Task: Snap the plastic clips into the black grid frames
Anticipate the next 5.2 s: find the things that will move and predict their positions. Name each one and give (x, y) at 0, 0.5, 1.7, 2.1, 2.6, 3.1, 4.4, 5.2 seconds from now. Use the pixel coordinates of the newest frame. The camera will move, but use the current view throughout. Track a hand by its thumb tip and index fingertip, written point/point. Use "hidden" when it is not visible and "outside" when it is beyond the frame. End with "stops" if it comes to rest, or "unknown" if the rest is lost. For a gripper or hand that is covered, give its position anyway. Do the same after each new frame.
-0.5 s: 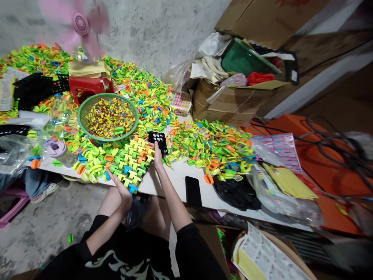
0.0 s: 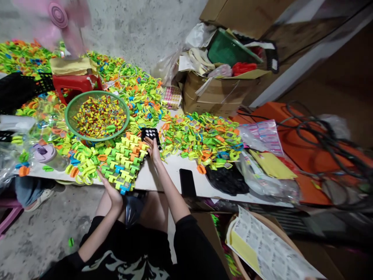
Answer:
black grid frame: (150, 137) (151, 134) (173, 160) (162, 175) (162, 176) (163, 179) stops
green plastic clip: hidden hidden hidden hidden (169, 158) (159, 161) (155, 161) (153, 162)
right hand: (154, 138)/(144, 138) (147, 146)/(154, 141) (176, 175)/(174, 176) (168, 173)/(168, 171) (171, 164)/(171, 162) (153, 161)/(153, 161) (155, 166)/(154, 166) (171, 156)/(173, 154)

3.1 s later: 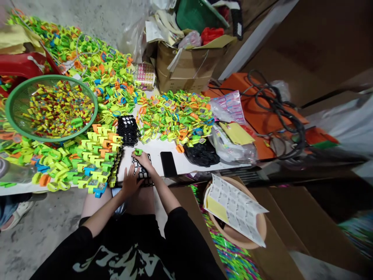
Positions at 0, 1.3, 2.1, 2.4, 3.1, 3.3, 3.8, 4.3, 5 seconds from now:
yellow plastic clip: hidden hidden (150, 141) (145, 150) (139, 153) (137, 153) (134, 155) stops
right hand: (131, 153)/(131, 153) (134, 157)/(134, 158) (149, 144)/(151, 141) (141, 152)/(142, 151) unknown

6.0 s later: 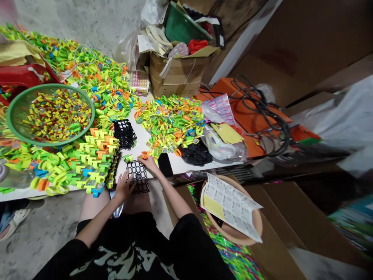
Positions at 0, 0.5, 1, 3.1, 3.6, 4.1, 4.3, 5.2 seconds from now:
black grid frame: (138, 176) (138, 177) (137, 177) (127, 176) stops
orange plastic clip: (145, 156) (142, 160) (139, 160) stops
green plastic clip: hidden hidden hidden (149, 138) (150, 142) (151, 148) (142, 153) (134, 183)
small yellow and red insert: hidden hidden hidden hidden hidden (29, 176) (58, 191) (121, 186)
left hand: (134, 183)/(134, 174) (134, 184)/(134, 174) (134, 184)/(134, 175) (71, 142)/(68, 143) unknown
right hand: (139, 157)/(139, 157) (136, 160)/(136, 160) (134, 161)/(134, 162) (143, 139)/(146, 137) unknown

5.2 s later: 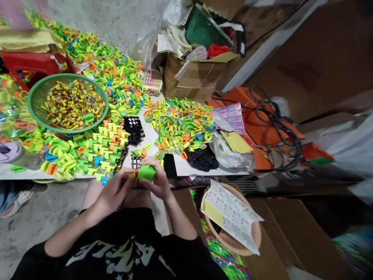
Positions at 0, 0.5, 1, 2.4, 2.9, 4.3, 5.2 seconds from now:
black grid frame: (138, 165) (138, 165) (138, 165) (138, 165) (138, 165) (142, 171) (143, 171)
green plastic clip: (147, 173) (146, 178) (145, 180) (143, 179) (147, 181) (152, 157) (148, 154)
small yellow and red insert: (132, 175) (131, 177) (133, 182) (134, 182) (133, 185) hidden hidden
left hand: (134, 176)/(139, 174) (132, 179)/(137, 177) (134, 179)/(137, 181) (137, 184)/(138, 176) stops
right hand: (139, 181)/(140, 166) (135, 184)/(137, 170) (134, 186)/(136, 172) (145, 178)/(140, 171) (147, 184)/(146, 172) (146, 155)/(145, 156) (141, 156)/(141, 156)

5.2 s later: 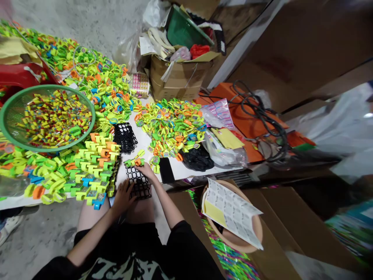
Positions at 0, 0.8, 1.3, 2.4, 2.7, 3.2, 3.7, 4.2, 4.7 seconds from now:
green plastic clip: (142, 163) (142, 162) (142, 162) (141, 162) (156, 160) hidden hidden hidden hidden
green plastic clip: hidden hidden hidden hidden hidden (160, 153) (151, 161) (145, 163) (143, 163)
left hand: (134, 195)/(133, 182) (134, 195)/(133, 182) (134, 195)/(133, 183) (134, 194)/(133, 183) (140, 176)/(139, 165) (138, 167)/(137, 159) stops
right hand: (135, 166)/(136, 165) (133, 166)/(136, 166) (133, 166)/(135, 166) (140, 166)/(138, 167) (160, 161)/(154, 155) (161, 154)/(158, 153) (143, 163)/(142, 162) stops

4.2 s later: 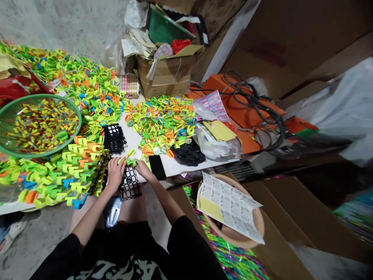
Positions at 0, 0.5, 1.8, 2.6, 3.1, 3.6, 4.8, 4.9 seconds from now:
black grid frame: (129, 182) (128, 182) (126, 183) (130, 176) (131, 174) stops
green plastic clip: (132, 163) (130, 163) (129, 162) (129, 155) stops
orange plastic clip: hidden hidden hidden (147, 155) (124, 168) hidden (120, 165) (120, 165)
left hand: (125, 164)/(125, 157) (124, 164)/(125, 157) (125, 167)/(124, 158) (129, 189)/(126, 178) (133, 188)/(128, 177) stops
right hand: (134, 165)/(129, 163) (133, 165)/(129, 163) (132, 166)/(130, 165) (147, 159)/(149, 158) (119, 167)/(120, 167) unknown

